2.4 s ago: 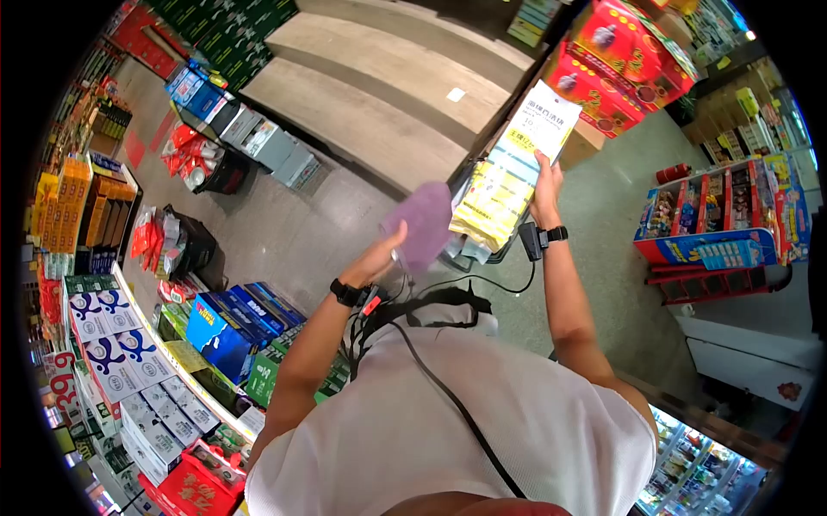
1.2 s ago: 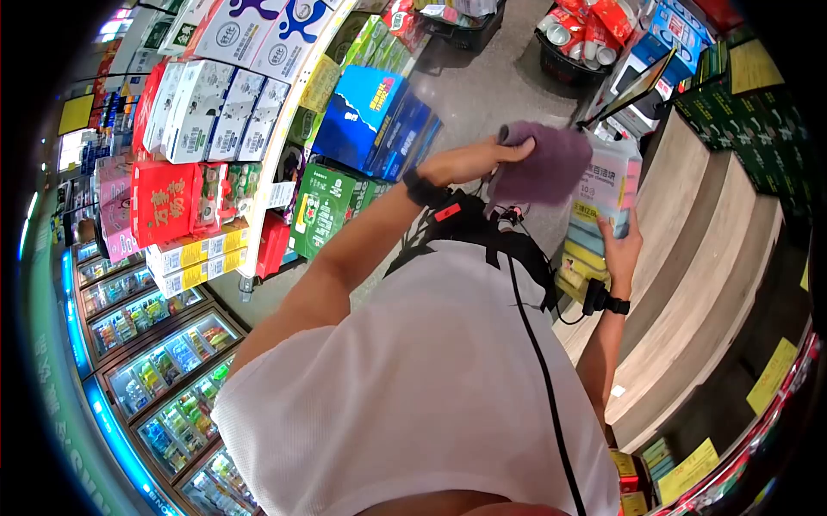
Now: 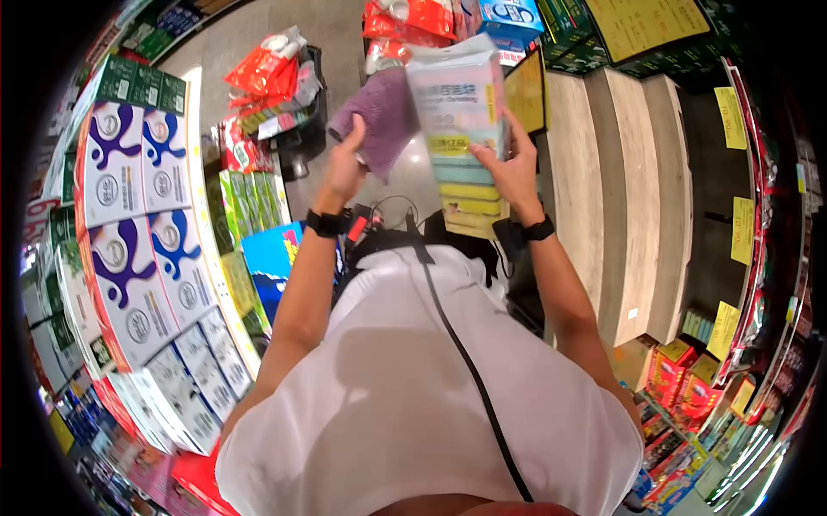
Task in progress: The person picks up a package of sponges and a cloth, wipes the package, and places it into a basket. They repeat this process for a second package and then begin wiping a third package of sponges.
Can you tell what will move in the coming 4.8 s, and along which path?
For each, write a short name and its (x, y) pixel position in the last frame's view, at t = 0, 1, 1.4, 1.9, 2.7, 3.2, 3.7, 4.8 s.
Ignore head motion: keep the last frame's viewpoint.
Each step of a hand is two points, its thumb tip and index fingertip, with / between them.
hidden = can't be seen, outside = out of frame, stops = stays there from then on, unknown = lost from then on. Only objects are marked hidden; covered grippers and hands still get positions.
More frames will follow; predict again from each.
purple cloth: (379, 116) (499, 217) (553, 328) (570, 347) (637, 307) (653, 298) (648, 300) (645, 294)
pack of multicolored sponges: (463, 139) (618, 256) (623, 377) (567, 423) (642, 372) (661, 341) (690, 341) (690, 336)
left hand: (356, 111)/(381, 104) (505, 196)/(520, 206) (564, 307)/(567, 317) (588, 325)/(581, 336) (658, 290)/(647, 298) (666, 283)/(660, 287) (660, 288)/(654, 287) (656, 280)/(650, 282)
right hand: (471, 150)/(496, 108) (639, 286)/(640, 281) (620, 385)/(622, 400) (570, 443)/(566, 441) (651, 389)/(637, 399) (668, 354)/(668, 355) (703, 350)/(708, 353) (702, 380)/(705, 369)

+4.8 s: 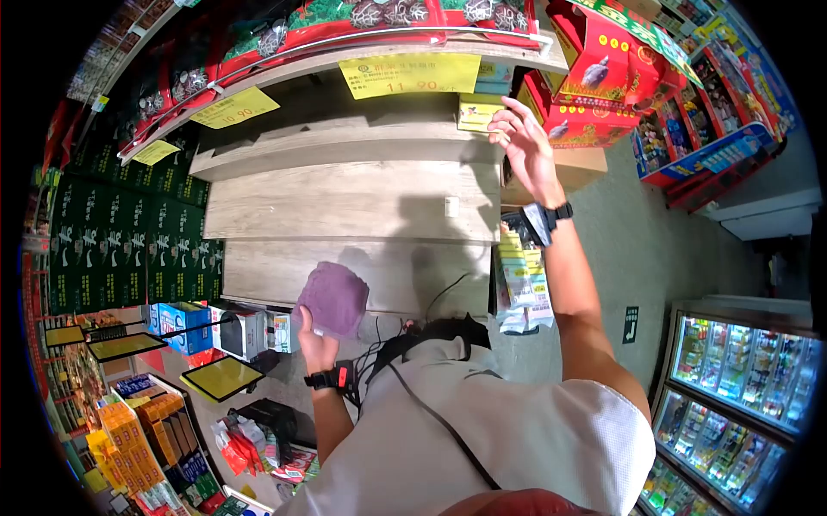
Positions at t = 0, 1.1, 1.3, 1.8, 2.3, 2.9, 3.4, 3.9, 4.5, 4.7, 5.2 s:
purple cloth: (335, 298) (349, 268) (346, 269) (344, 274) (355, 293) (409, 316) (477, 351) (476, 327) (465, 333) (473, 342) (489, 365)
pack of multicolored sponges: (536, 281) (536, 281) (536, 281) (536, 281) (536, 281) (536, 281) (536, 281) (536, 281) (531, 281) (556, 287) (581, 390)
left hand: (300, 303)/(320, 289) (318, 256)/(342, 251) (315, 257)/(340, 249) (315, 262)/(342, 256) (328, 277)/(352, 274) (378, 306)/(402, 300) (456, 345)/(472, 335) (461, 319)/(470, 315) (446, 331)/(458, 321) (455, 340)/(466, 329) (473, 362)/(485, 347)
right hand: (521, 118)/(505, 99) outside outside outside outside (651, 512)/(662, 515) (701, 380)/(711, 358) (523, 307)/(515, 315) (534, 302)/(532, 306) (564, 294)/(561, 298) (582, 426)/(586, 427)

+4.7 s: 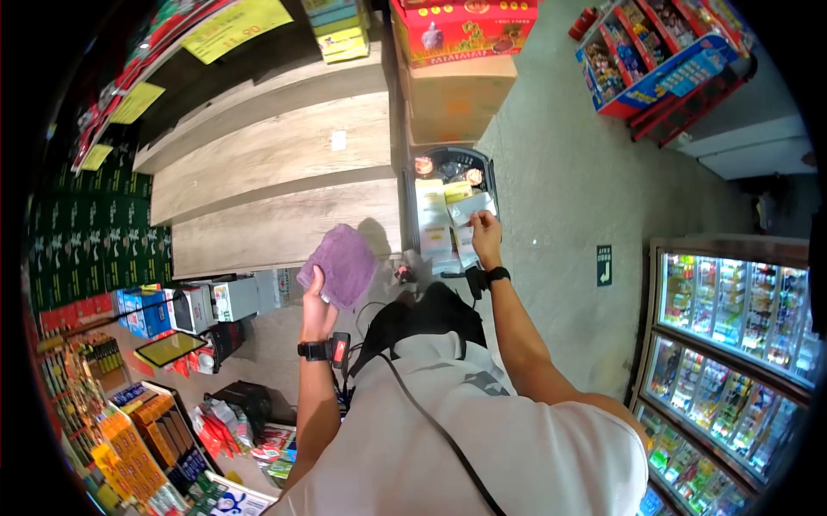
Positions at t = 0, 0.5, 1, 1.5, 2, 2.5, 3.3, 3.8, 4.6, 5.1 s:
purple cloth: (341, 266) (373, 294) (340, 343) (301, 410) (276, 456) (260, 487) hidden hidden (181, 437) (208, 420)
pack of multicolored sponges: (467, 205) (418, 298) (306, 420) (309, 510) (297, 503) (242, 463) (150, 454) (135, 423) (193, 404) (248, 446)
left hand: (314, 263)/(336, 252) (346, 290)/(366, 275) (311, 386)/(323, 359) (320, 459)/(326, 437) (299, 492)/(292, 476) (266, 494)/(262, 476) (178, 437)/(177, 423) (154, 420)/(149, 402) (189, 452)/(180, 428) (216, 441)/(206, 403)
right hand: (474, 211)/(473, 217) (436, 358)/(441, 360) (386, 476)/(384, 476) outside (328, 507)/(278, 508) (261, 480)/(235, 454) (166, 454)/(138, 430) (153, 440)/(126, 418) (177, 423)/(174, 409) (240, 463)/(235, 443)

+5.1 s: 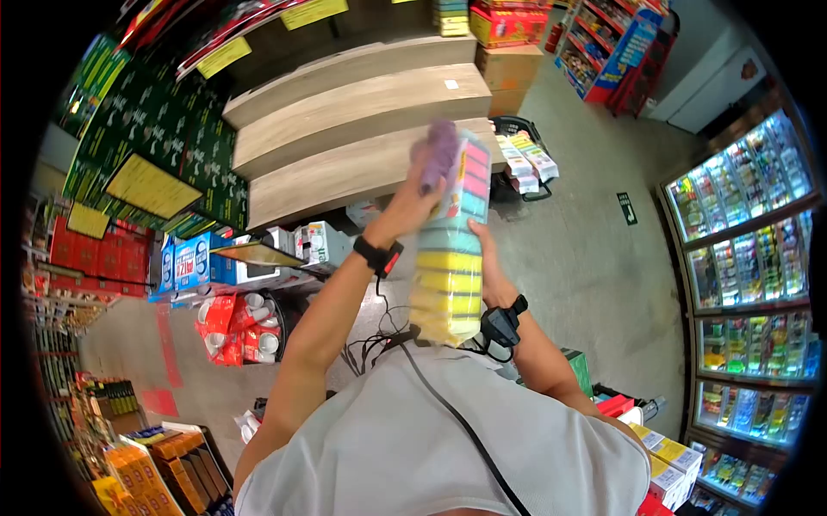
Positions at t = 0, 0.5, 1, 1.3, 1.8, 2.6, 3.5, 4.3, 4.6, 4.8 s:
purple cloth: (437, 155) (611, 220) (680, 280) (688, 260) (707, 221) (680, 206) (618, 211) (661, 222) (617, 160) (606, 149)
pack of multicolored sponges: (454, 239) (580, 253) (683, 289) (699, 280) (712, 250) (686, 243) (640, 199) (670, 187) (634, 215) (633, 221)
left hand: (446, 178)/(427, 150) (603, 245)/(611, 207) (676, 282)/(674, 277) (692, 255)/(682, 263) (706, 214)/(708, 230) (685, 215)/(672, 212) (619, 206)/(625, 202) (667, 244)/(654, 213) (629, 177)/(614, 175) (617, 158)/(601, 148)
right hand: (469, 220)/(441, 227) (602, 250)/(572, 241) (699, 291)/(686, 276) (710, 290)/(706, 285) (717, 258)/(708, 251) (693, 245)/(681, 238) (656, 228)/(644, 211) (676, 198)/(661, 193) (648, 235)/(628, 233) (649, 242)/(630, 238)

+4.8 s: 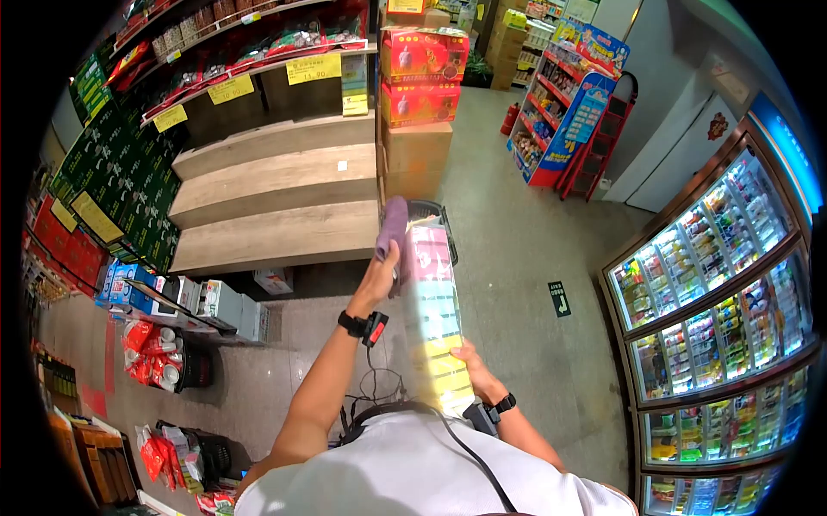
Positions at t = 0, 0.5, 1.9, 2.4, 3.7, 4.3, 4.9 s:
purple cloth: (392, 227) (385, 244) (378, 255) (394, 269) (397, 299) (383, 291) (386, 266)
pack of multicolored sponges: (435, 316) (441, 320) (444, 340) (446, 340) (443, 354) (451, 329) (430, 304)
left hand: (392, 236)/(399, 227) (377, 235)/(393, 231) (349, 237)/(375, 233) (387, 265)/(401, 259) (400, 298)/(396, 307) (379, 296)/(385, 292) (390, 275)/(392, 269)
right hand: (452, 343)/(438, 336) (466, 354)/(452, 326) (470, 367)/(458, 341) (471, 363)/(459, 343) (470, 378)/(462, 337) (469, 348)/(464, 324) (444, 318)/(436, 317)

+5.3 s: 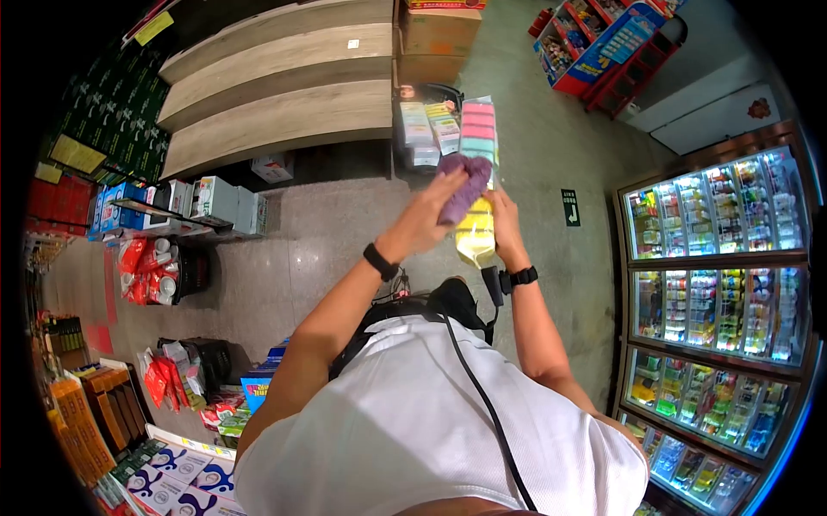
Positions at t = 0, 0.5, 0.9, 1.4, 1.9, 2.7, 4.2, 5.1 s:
purple cloth: (464, 184) (470, 209) (428, 179) (445, 192) (458, 212) (380, 170) (254, 64) (224, 39)
pack of multicolored sponges: (477, 178) (522, 162) (531, 145) (568, 136) (547, 141) (501, 138) (287, 44) outside
left hand: (462, 215)/(465, 171) (467, 239)/(472, 206) (419, 164)/(451, 164) (397, 165)/(440, 159) (420, 169)/(459, 167) (339, 156)/(378, 142) (254, 58)/(261, 59) (218, 38)/(225, 41)
right hand: (484, 189)/(474, 187) (535, 159)/(509, 153) (505, 163)/(520, 151) (526, 153)/(579, 154) (487, 160)/(547, 147) (477, 176)/(530, 150) (306, 52)/(310, 52) outside

